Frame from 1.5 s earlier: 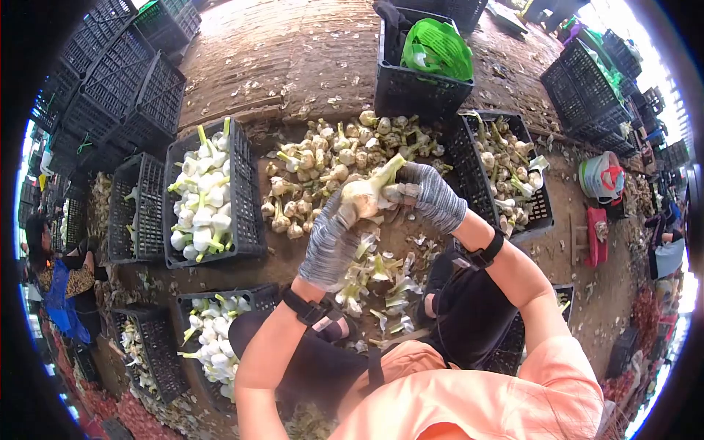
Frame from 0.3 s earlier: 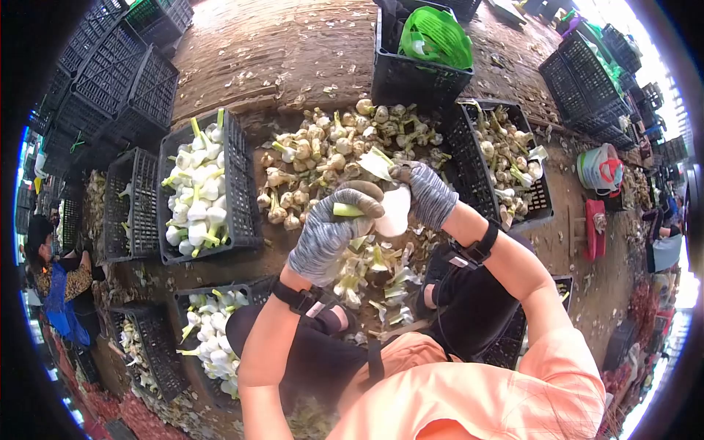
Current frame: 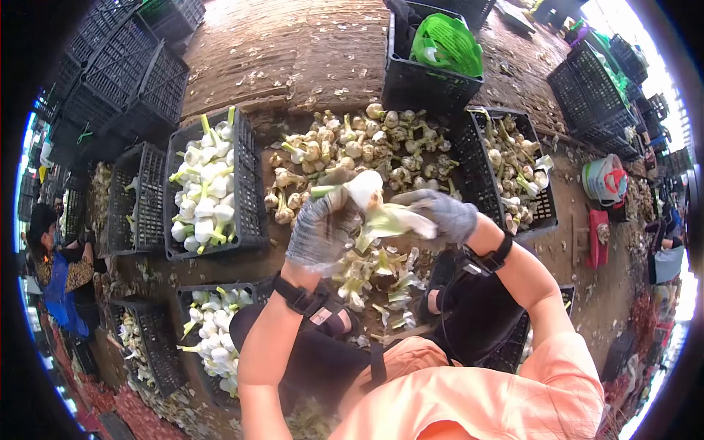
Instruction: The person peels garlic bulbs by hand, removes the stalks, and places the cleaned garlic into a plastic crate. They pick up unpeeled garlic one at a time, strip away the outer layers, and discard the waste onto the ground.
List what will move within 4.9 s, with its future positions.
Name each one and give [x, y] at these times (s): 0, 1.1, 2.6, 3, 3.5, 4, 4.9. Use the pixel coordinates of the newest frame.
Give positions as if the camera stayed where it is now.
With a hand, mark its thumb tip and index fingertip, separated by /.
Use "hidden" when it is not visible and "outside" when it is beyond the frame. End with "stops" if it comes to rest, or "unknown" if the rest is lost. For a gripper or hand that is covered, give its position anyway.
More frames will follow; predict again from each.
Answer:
garlic bulb with green stalk: [363, 189] [267, 187] hidden hidden hidden hidden hidden
garlic bulb with long stalk: hidden hidden [355, 188] [361, 196] [361, 198] [363, 188] [377, 210]
left hand: [339, 195]/[343, 176] [247, 187]/[257, 186] [365, 206]/[348, 172] [332, 185]/[363, 188] [334, 189]/[363, 189] [379, 209]/[348, 165] [379, 209]/[368, 191]
right hand: [406, 223]/[395, 210] [386, 240]/[382, 232] [375, 175]/[371, 172] [391, 193]/[384, 177] [379, 190]/[373, 178] [386, 185]/[382, 178] [407, 183]/[403, 182]

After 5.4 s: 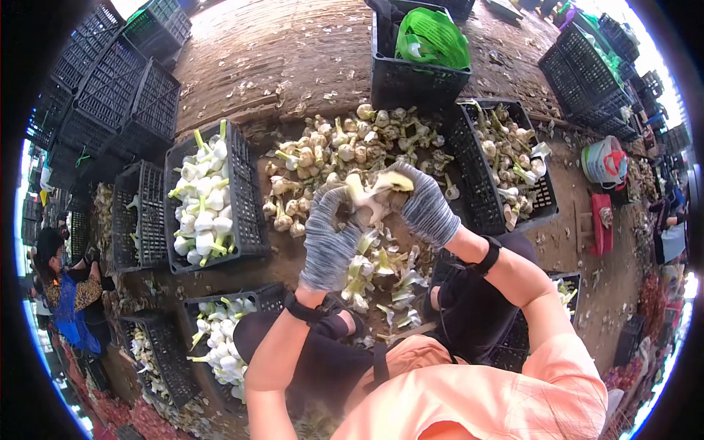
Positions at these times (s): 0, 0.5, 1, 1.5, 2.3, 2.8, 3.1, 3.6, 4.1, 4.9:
garlic bulb with long stalk: [370, 207] [380, 218] [368, 215] [345, 202] [355, 200] [346, 203] [350, 213] [363, 219] [351, 221] hidden
left hand: [369, 210]/[353, 189] [373, 218]/[366, 185] [353, 206]/[359, 194] [323, 192]/[329, 181] [353, 208]/[342, 184] [321, 192]/[334, 184] [326, 196]/[340, 185] [350, 206]/[354, 183] [337, 204]/[345, 187] [190, 208]/[195, 198]
right hand: [379, 200]/[380, 173] [398, 188]/[392, 172] [395, 176]/[394, 174] [395, 232]/[378, 200] [380, 190]/[379, 187] [395, 209]/[393, 200] [377, 198]/[368, 209] [426, 247]/[414, 249] [388, 283]/[377, 276] [372, 234]/[367, 227]

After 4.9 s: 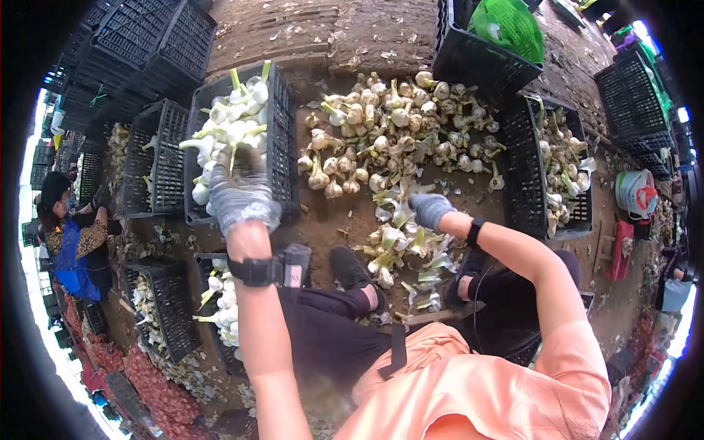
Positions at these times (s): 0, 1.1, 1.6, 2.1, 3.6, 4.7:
garlic bulb with green stalk: hidden [405, 168] [447, 190] [451, 181] [456, 178] [434, 173]
left hand: [223, 156]/[231, 144] [419, 193]/[392, 150] [443, 204]/[449, 175] [412, 155]/[430, 157] [430, 177]/[431, 167] [400, 171]/[413, 169]
right hand: [419, 212]/[415, 203] [421, 167]/[412, 151] [473, 186]/[467, 175] [470, 214]/[472, 193] [492, 218]/[485, 193] [482, 180]/[479, 170]

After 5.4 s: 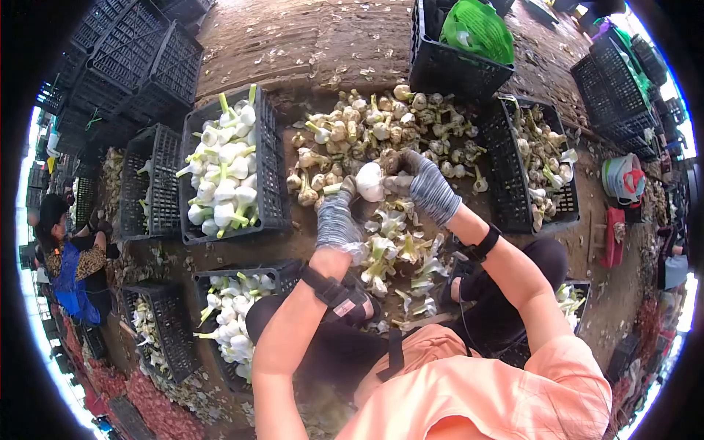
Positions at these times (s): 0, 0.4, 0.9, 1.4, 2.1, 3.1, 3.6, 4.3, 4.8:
garlic bulb with green stalk: [371, 181] [290, 148] hidden hidden hidden hidden hidden hidden hidden
garlic bulb with thick stalk: hidden hidden hidden [362, 176] [415, 180] [415, 184] [413, 194] [322, 160] hidden
left hand: [348, 177]/[356, 178] [273, 156]/[282, 154] [210, 154]/[219, 146] [373, 178]/[355, 166] [436, 208]/[409, 159] [424, 179]/[404, 158] [405, 176]/[416, 176] [300, 156]/[315, 149] [212, 167]/[225, 153]
right hand: [387, 184]/[391, 171] [379, 244]/[382, 233] [371, 197]/[369, 187] [363, 197]/[370, 162] [433, 173]/[430, 162] [436, 190]/[433, 171] [458, 178]/[446, 173] [416, 250]/[413, 234] [356, 208]/[363, 206]

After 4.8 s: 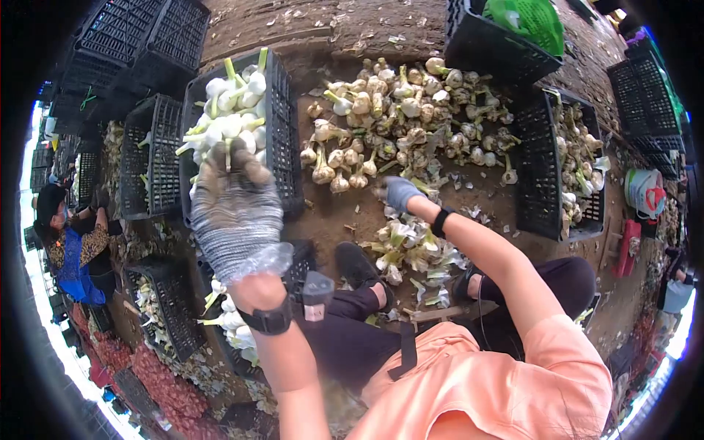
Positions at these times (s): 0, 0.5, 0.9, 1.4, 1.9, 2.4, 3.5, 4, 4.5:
small garlic bulb with thin stalk: hidden hidden [394, 171] [463, 201] [467, 195] [474, 190] [493, 205] [496, 208] [482, 193]
left hand: [204, 165]/[222, 145] [224, 165]/[240, 146] [397, 176]/[373, 145] [450, 200]/[472, 180] [473, 193]/[468, 162] [487, 205]/[483, 174] [491, 221]/[487, 181] [508, 232]/[486, 182] [476, 209]/[470, 174]
right hand: [378, 193]/[386, 191] [367, 158]/[381, 161] [407, 151]/[409, 157] [495, 194]/[486, 181] [490, 199]/[484, 182] [496, 185]/[496, 159] [517, 192]/[514, 167] [516, 190]/[513, 175] [511, 198]/[521, 164]

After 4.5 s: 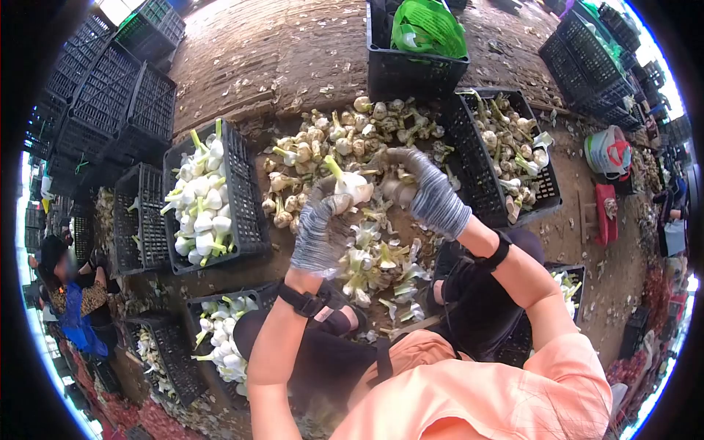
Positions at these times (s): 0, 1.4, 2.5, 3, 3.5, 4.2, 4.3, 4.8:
small garlic bulb with thin stalk: [352, 188] [372, 201] [326, 205] [191, 335] hidden hidden hidden hidden
brownish garlic bulb with stalk: hidden hidden hidden hidden hidden [353, 268] [359, 277] [382, 303]
left hand: [342, 199]/[345, 179] [362, 202]/[355, 188] [301, 200]/[317, 192] [181, 321]/[185, 316] [201, 356]/[192, 351] [367, 287]/[339, 257] [362, 299]/[351, 267] [373, 322]/[382, 289]
right hand: [394, 188]/[390, 158] [390, 170]/[385, 171] [386, 212]/[379, 187] [353, 231]/[355, 221] [304, 213]/[316, 206] [361, 250]/[362, 249] [372, 258]/[369, 255] [390, 288]/[382, 271]

